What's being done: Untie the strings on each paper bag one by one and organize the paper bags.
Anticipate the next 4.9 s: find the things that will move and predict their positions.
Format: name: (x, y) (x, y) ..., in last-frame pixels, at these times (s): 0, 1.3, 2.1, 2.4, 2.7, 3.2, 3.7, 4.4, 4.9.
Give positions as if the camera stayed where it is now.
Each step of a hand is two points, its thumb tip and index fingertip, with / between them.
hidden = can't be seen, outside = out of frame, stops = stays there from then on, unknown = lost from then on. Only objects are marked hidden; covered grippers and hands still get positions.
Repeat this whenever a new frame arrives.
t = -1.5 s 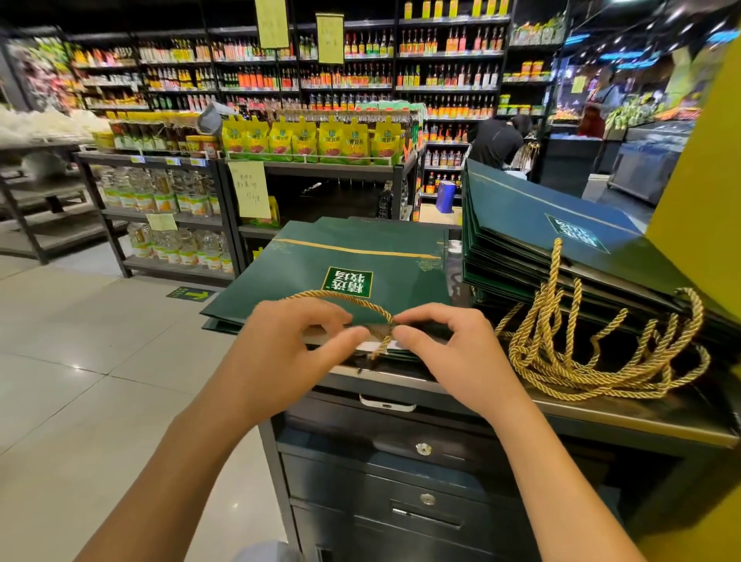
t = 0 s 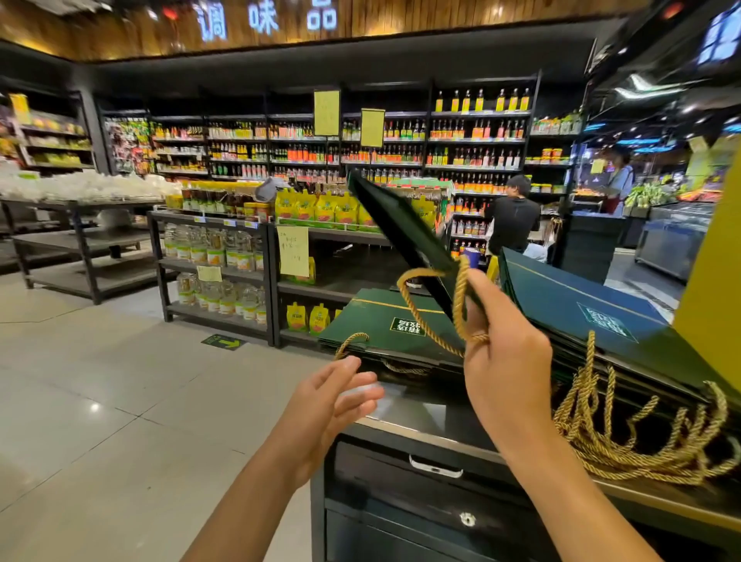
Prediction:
green paper bag with gold rope handles: (419, 249) (376, 371) (376, 364) (376, 367) (376, 364) (411, 371) (381, 373) stops
left hand: (357, 359)/(366, 361) (305, 364)/(308, 363) (455, 411)/(450, 402) (444, 413)/(445, 411) (438, 387)/(441, 394) (410, 355)/(414, 358) (341, 416)/(355, 409) (331, 367)/(339, 373) (309, 392)/(301, 381)
right hand: (470, 309)/(464, 269) (464, 394)/(453, 376) (465, 400)/(454, 378) (463, 400)/(449, 375) (462, 399)/(450, 375) (462, 399)/(450, 374) (462, 400)/(448, 376) (464, 400)/(448, 376) (445, 402)/(442, 364)

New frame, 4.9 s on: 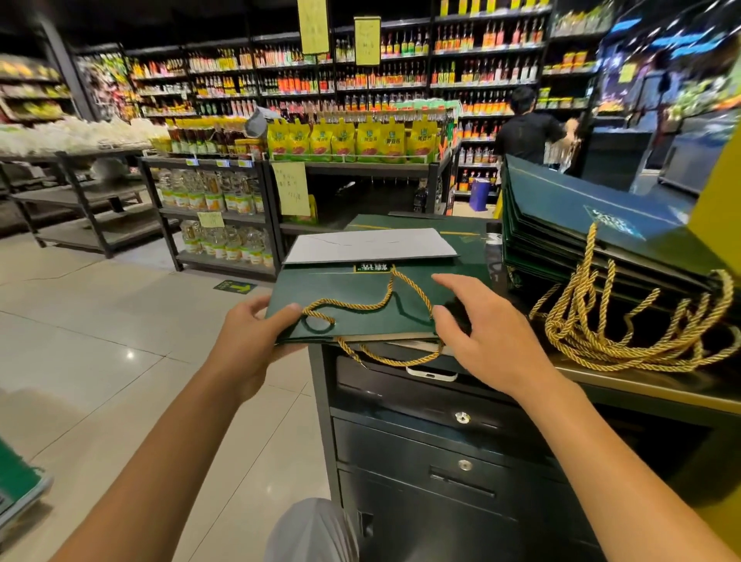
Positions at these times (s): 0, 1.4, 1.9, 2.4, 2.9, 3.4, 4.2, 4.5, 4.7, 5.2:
green paper bag with gold rope handles: (368, 285) (391, 182) (346, 243) (368, 276) stops
left hand: (300, 307)/(293, 299) (346, 306)/(352, 282) (260, 300)/(269, 272) (284, 295)/(299, 288) (339, 283)/(347, 268) (429, 317)/(433, 319) (358, 290)/(372, 292) (315, 330)/(337, 323) (327, 333)/(342, 329) (299, 282)/(309, 283)
right hand: (435, 307)/(433, 272) (443, 207)/(446, 186) (423, 297)/(414, 310) (444, 311)/(432, 289) stops

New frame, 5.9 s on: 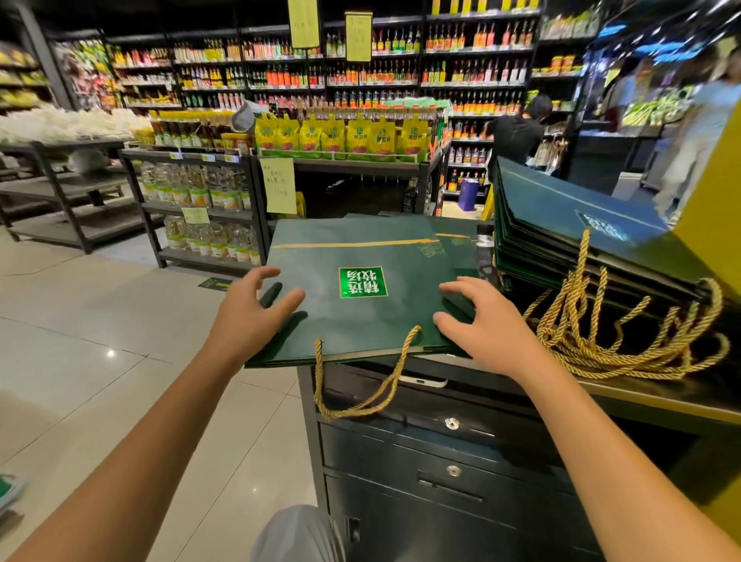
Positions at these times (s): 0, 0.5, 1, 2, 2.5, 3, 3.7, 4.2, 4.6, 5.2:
green paper bag with gold rope handles: (359, 282) (341, 285) (333, 160) (597, 207) (590, 223) (578, 241) (588, 217) stops
green paper bag with gold rope handles: (461, 249) (461, 249) (461, 249) (461, 249) (461, 249) (461, 249) (461, 249) (461, 249) (387, 246) (375, 261)
left hand: (302, 292)/(282, 271) (276, 318)/(256, 286) (251, 185)/(244, 161) (522, 183)/(512, 180) (578, 226)/(572, 207) (566, 246)/(565, 222) (491, 177)/(492, 181) (326, 247)/(317, 248) (314, 253)/(303, 256) (284, 271)/(295, 277)
right hand: (435, 314)/(438, 285) (406, 298)/(427, 253) (422, 169)/(442, 149) (675, 226)/(673, 221) (606, 226)/(619, 219) (600, 248)/(612, 231) (558, 182)/(561, 192) (393, 231)/(402, 239) (417, 262)/(454, 262) (414, 287)/(430, 279)

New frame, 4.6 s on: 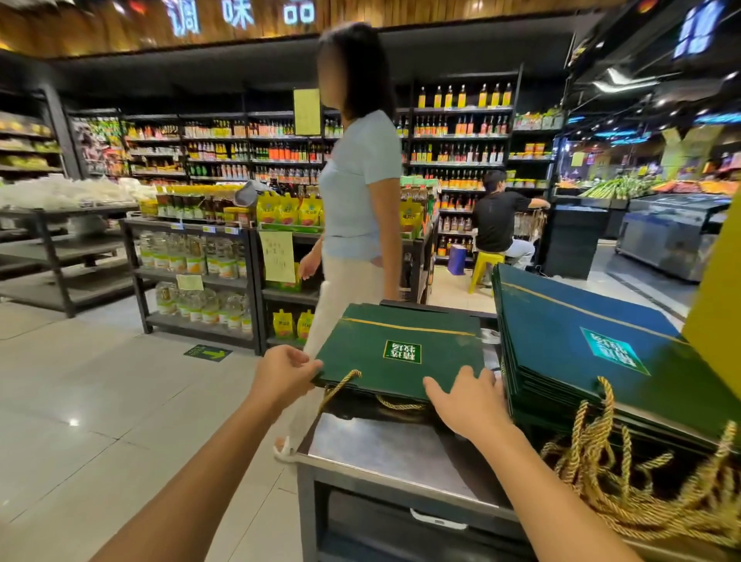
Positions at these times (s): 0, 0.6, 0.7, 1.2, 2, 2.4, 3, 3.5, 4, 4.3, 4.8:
green paper bag with gold rope handles: (396, 352) (388, 376) (389, 380) (391, 389) (397, 393) (401, 394) (399, 387) (396, 391) (395, 400) stops
left hand: (321, 362)/(309, 363) (292, 392)/(303, 397) (292, 399)/(305, 401) (346, 454)/(354, 455) (420, 477)/(430, 487) (404, 423)/(417, 423) (410, 423)/(416, 406) (427, 459)/(430, 434) (421, 464)/(417, 452) (431, 459)/(423, 450) (419, 442)/(427, 440)
right hand: (430, 376)/(466, 371) (431, 411)/(444, 396) (436, 419)/(448, 401) (448, 428)/(458, 412) (453, 441)/(442, 446) (439, 488)/(436, 486) (473, 430)/(450, 441) (466, 445)/(453, 435) (455, 443)/(462, 438) (444, 439)/(447, 435) (453, 442)/(437, 440)

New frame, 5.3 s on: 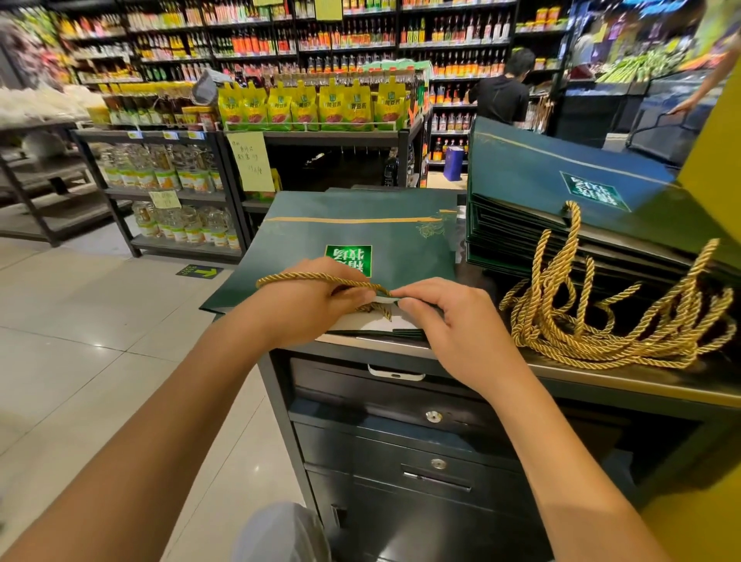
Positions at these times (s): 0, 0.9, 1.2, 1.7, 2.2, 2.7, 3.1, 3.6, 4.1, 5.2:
green paper bag with gold rope handles: (345, 255) (342, 256) (344, 258) (342, 259) (337, 256) (337, 250) (306, 150) (311, 100) (260, 205) (316, 272)
left hand: (373, 292)/(378, 299) (404, 307)/(391, 313) (388, 306)/(388, 309) (389, 339)/(370, 344) (232, 290)/(217, 284) (240, 275)/(222, 260) (205, 232)/(245, 240) (269, 252)/(284, 239) (159, 267)/(165, 241) (393, 317)/(396, 287)
right hand: (407, 297)/(391, 291) (411, 289)/(390, 288) (410, 289)/(390, 291) (406, 297)/(388, 293) (378, 306)/(376, 293) (342, 299)/(322, 246) (388, 227)/(354, 155) (366, 168)/(343, 168) (343, 298)/(331, 287) (404, 295)/(384, 275)

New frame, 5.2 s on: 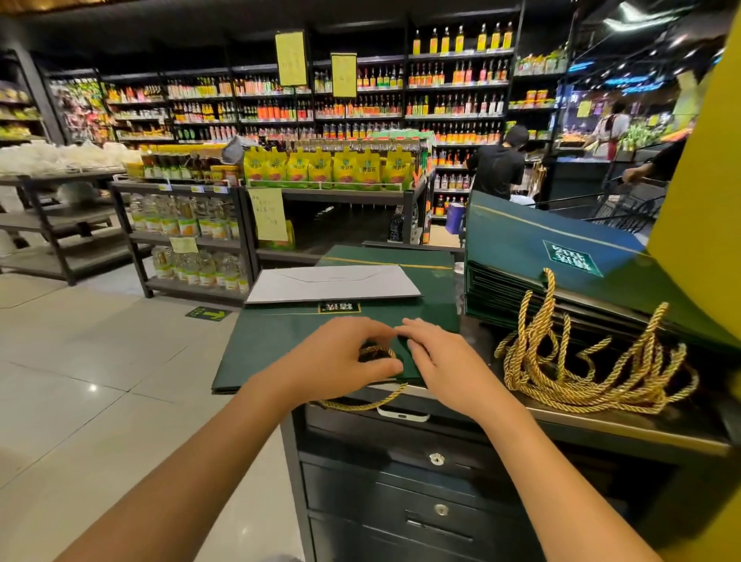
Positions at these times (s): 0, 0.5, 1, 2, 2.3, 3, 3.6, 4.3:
green paper bag with gold rope handles: (336, 319) (333, 319) (357, 319) (337, 321) (336, 322) (335, 323) (330, 325) (337, 218)
left hand: (402, 359)/(404, 333) (390, 340)/(391, 347) (352, 297)/(357, 307) (285, 375)/(298, 375) (293, 381)/(302, 380) (262, 313)/(278, 322) (238, 356)/(248, 354) (256, 311)/(285, 319)
right hand: (410, 341)/(393, 323) (411, 342)/(393, 326) (410, 341)/(393, 327) (402, 342)/(391, 327) (402, 342)/(392, 331) (402, 342)/(391, 329) (359, 366)/(371, 325) (401, 279)/(387, 241)

